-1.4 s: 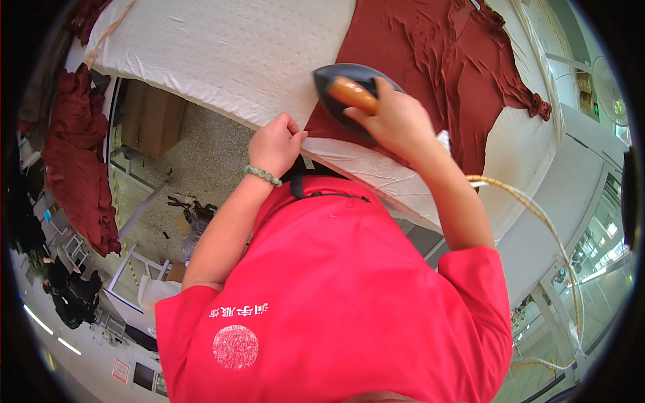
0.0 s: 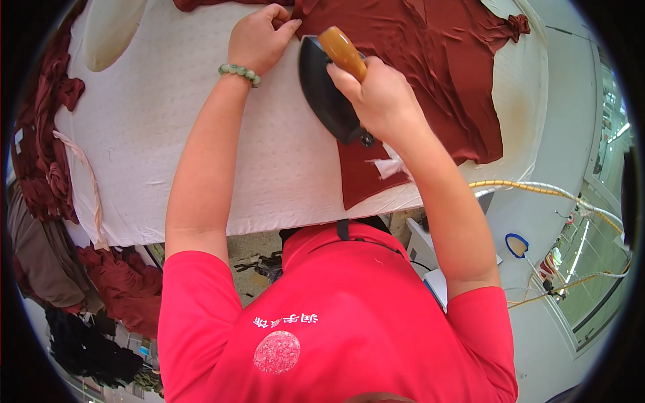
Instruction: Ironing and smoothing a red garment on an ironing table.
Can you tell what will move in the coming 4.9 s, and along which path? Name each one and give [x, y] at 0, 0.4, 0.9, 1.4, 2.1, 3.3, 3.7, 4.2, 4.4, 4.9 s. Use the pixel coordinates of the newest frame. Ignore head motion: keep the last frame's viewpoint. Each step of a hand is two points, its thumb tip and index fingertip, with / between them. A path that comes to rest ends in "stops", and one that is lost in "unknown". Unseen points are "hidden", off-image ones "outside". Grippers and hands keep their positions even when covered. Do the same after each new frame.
black steam iron with wooden handle: [335, 89] [373, 125] [366, 132] [375, 135] [365, 140] [413, 138] [399, 38] [511, 112] [515, 120] [519, 126]
dark red long-sleeved blouse: [418, 71] [409, 67] [411, 74] [407, 70] [421, 85] [467, 124] [459, 156] [443, 107] [439, 110] [451, 124]
left hand: [300, 22]/[289, 25] [299, 23]/[287, 24] [297, 19]/[285, 20] [296, 16]/[284, 17] [327, 166]/[314, 159] [355, 202]/[359, 203] [348, 237]/[351, 239] [325, 205]/[321, 199] [318, 193]/[313, 189] [310, 228]/[306, 225]
right hand: [333, 71]/[360, 76] [377, 127]/[395, 111] [370, 138]/[395, 123] [381, 141]/[401, 126] [373, 150]/[383, 123] [420, 129]/[420, 102] [400, 32]/[410, 33] [514, 107]/[515, 105] [516, 113]/[526, 109] [491, 167]/[489, 173]

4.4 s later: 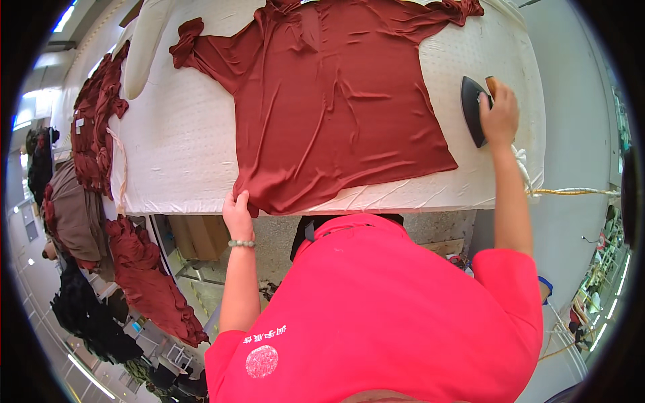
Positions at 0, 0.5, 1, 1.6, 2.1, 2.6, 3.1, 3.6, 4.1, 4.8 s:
black steam iron with wooden handle: [478, 109] [485, 115] [480, 111] [332, 125] [404, 78] [357, 91] [428, 105] [489, 122] stops
dark red long-sleeved blouse: [333, 106] [345, 115] [339, 136] [314, 152] [324, 130] [329, 124] [333, 125] [340, 120] [323, 136] [275, 102]
left hand: [248, 187]/[249, 186] [243, 216]/[244, 216] [252, 172]/[241, 176] [233, 179]/[240, 184] [242, 191]/[245, 196] [227, 121]/[230, 124] [224, 123]/[216, 120] [239, 92]/[231, 87] [110, 184]/[109, 181] [188, 248]/[180, 232]
right hand: [478, 102]/[492, 93] [457, 173]/[457, 181] [489, 110]/[500, 100] [351, 136]/[355, 118] [408, 74]/[423, 64] [358, 90]/[368, 76] [434, 101]/[440, 86] [409, 45]/[409, 26] [498, 20]/[486, 13] [498, 102]/[494, 89]

